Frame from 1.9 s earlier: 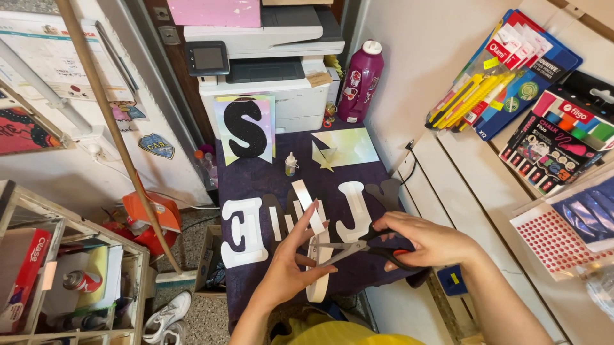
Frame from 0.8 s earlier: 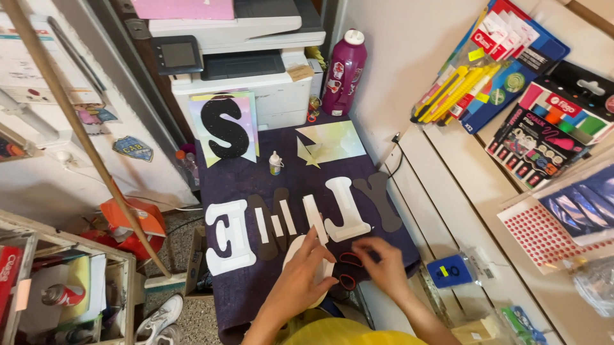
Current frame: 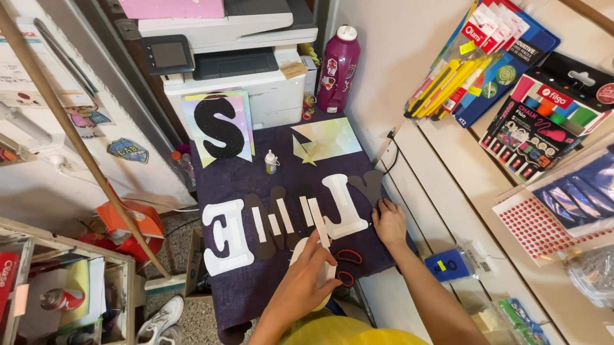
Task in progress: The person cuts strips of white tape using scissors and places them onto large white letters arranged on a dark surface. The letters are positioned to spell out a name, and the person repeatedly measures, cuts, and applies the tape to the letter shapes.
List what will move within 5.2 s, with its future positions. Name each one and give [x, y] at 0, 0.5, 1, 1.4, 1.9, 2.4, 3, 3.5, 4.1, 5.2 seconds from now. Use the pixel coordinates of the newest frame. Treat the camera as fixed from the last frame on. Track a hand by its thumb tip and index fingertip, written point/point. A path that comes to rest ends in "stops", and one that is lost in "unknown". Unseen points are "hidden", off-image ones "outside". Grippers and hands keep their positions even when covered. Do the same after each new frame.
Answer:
roll of white tape: [309, 273] [312, 272] [295, 262] [290, 260] [285, 266] stops
long white tape strip: [319, 224] [322, 225] [330, 224] [329, 234] [382, 192] [381, 198] [378, 204] [377, 204] [376, 203] hidden
left hand: [340, 282]/[332, 269] [340, 285]/[333, 274] [324, 273]/[332, 261] [318, 271]/[329, 268] [319, 275]/[319, 270] [315, 276]/[317, 267] [316, 274]/[317, 265] [316, 274]/[316, 264] [317, 276]/[318, 265] [315, 275]/[313, 253]
right hand: [373, 209]/[380, 199] [367, 204]/[371, 198] [336, 235]/[333, 225] [337, 240]/[338, 238] [388, 201]/[389, 195] [384, 203]/[387, 202] [383, 207]/[386, 207] [382, 208]/[385, 211] [381, 207]/[386, 213] [382, 188]/[379, 187]

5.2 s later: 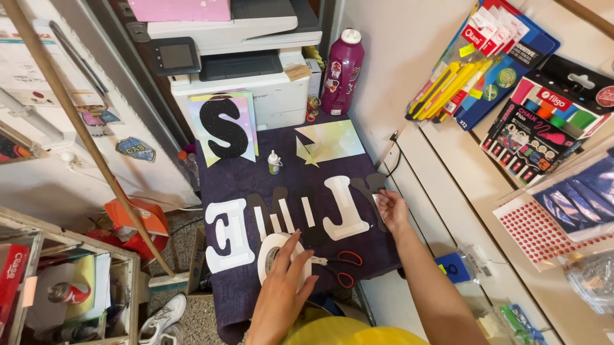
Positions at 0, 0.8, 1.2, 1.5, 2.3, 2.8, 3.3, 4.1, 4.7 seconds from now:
red and black scissors: [331, 265] [331, 265] [331, 265] [331, 265] [337, 269] [358, 255] [350, 260] [355, 262] [387, 240]
roll of white tape: [285, 265] [305, 283] [289, 272] [289, 278] [289, 276] [288, 284] [293, 293] [296, 295] [293, 285]
short white tape piece: hidden hidden hidden hidden hidden [284, 247] [295, 260] [299, 262] [296, 246]
left hand: [315, 276]/[313, 253] [316, 276]/[301, 248] [306, 269]/[292, 250] [296, 264]/[297, 244] [293, 262]/[284, 236] [298, 274]/[291, 246] [307, 285]/[303, 255] [311, 288]/[307, 255] [307, 286]/[302, 244]
right hand: [385, 191]/[382, 190] [303, 255]/[298, 252] [303, 243]/[301, 239] [312, 229]/[306, 208] [352, 288]/[353, 269] [368, 275]/[363, 262] [366, 273]/[355, 264] [373, 275]/[361, 265] [378, 260]/[390, 229]

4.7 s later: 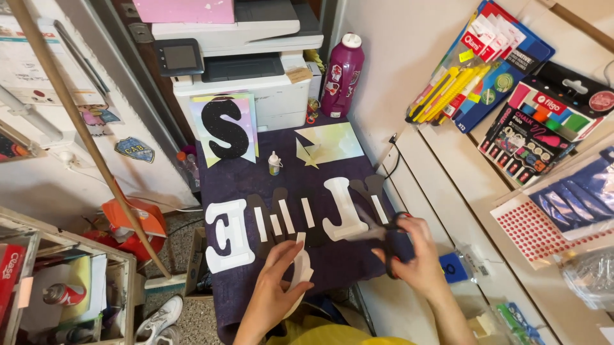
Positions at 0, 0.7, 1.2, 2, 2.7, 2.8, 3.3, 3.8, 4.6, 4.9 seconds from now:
red and black scissors: [387, 237] [345, 268] stops
roll of white tape: [296, 281] [325, 268] [311, 255] [302, 258] [298, 265] [296, 267] [285, 258] [303, 272] [294, 271] [297, 267]
short white tape piece: [300, 241] [341, 239] [345, 222] [376, 181] [374, 183] stops
left hand: [309, 281]/[305, 240] [339, 282]/[313, 219] [339, 271]/[334, 225] [325, 266]/[314, 225] [316, 269]/[308, 233] [313, 270]/[305, 235] [304, 261]/[266, 222] [309, 268]/[296, 239] [291, 250]/[290, 232] [299, 252]/[293, 231]
right hand: [378, 257]/[390, 226] [349, 237]/[345, 234] [352, 228]/[352, 227] [377, 182]/[379, 185] [379, 185]/[374, 178] [379, 191]/[373, 180] [340, 197]/[336, 193] [304, 242]/[301, 240] [345, 264]/[344, 252] [352, 273]/[347, 254]

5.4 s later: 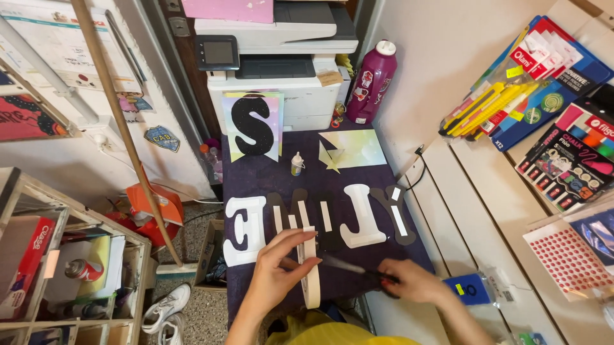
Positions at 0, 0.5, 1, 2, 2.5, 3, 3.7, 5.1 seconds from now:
red and black scissors: [368, 273] [383, 261] [376, 264] [373, 259] [386, 253] [366, 264] [363, 260] [363, 260]
roll of white tape: [309, 274] [316, 282] [322, 287] [319, 271] [320, 261] [336, 263] [301, 262] [292, 267]
short white tape piece: [309, 236] [325, 242] [334, 249] [326, 221] [328, 222] [351, 226] [407, 196] [371, 190]
left hand: [316, 259]/[317, 234] [328, 272]/[335, 244] [335, 277]/[343, 247] [330, 266]/[334, 224] [333, 272]/[333, 221] [352, 277]/[331, 210] [325, 281]/[331, 228] [315, 281]/[313, 232]
right hand: [387, 285]/[381, 279] [402, 285]/[395, 266] [395, 281]/[386, 271] [399, 282]/[386, 249] [390, 270]/[391, 247] [372, 256]/[373, 244] [410, 203]/[410, 196] [369, 188]/[376, 189]

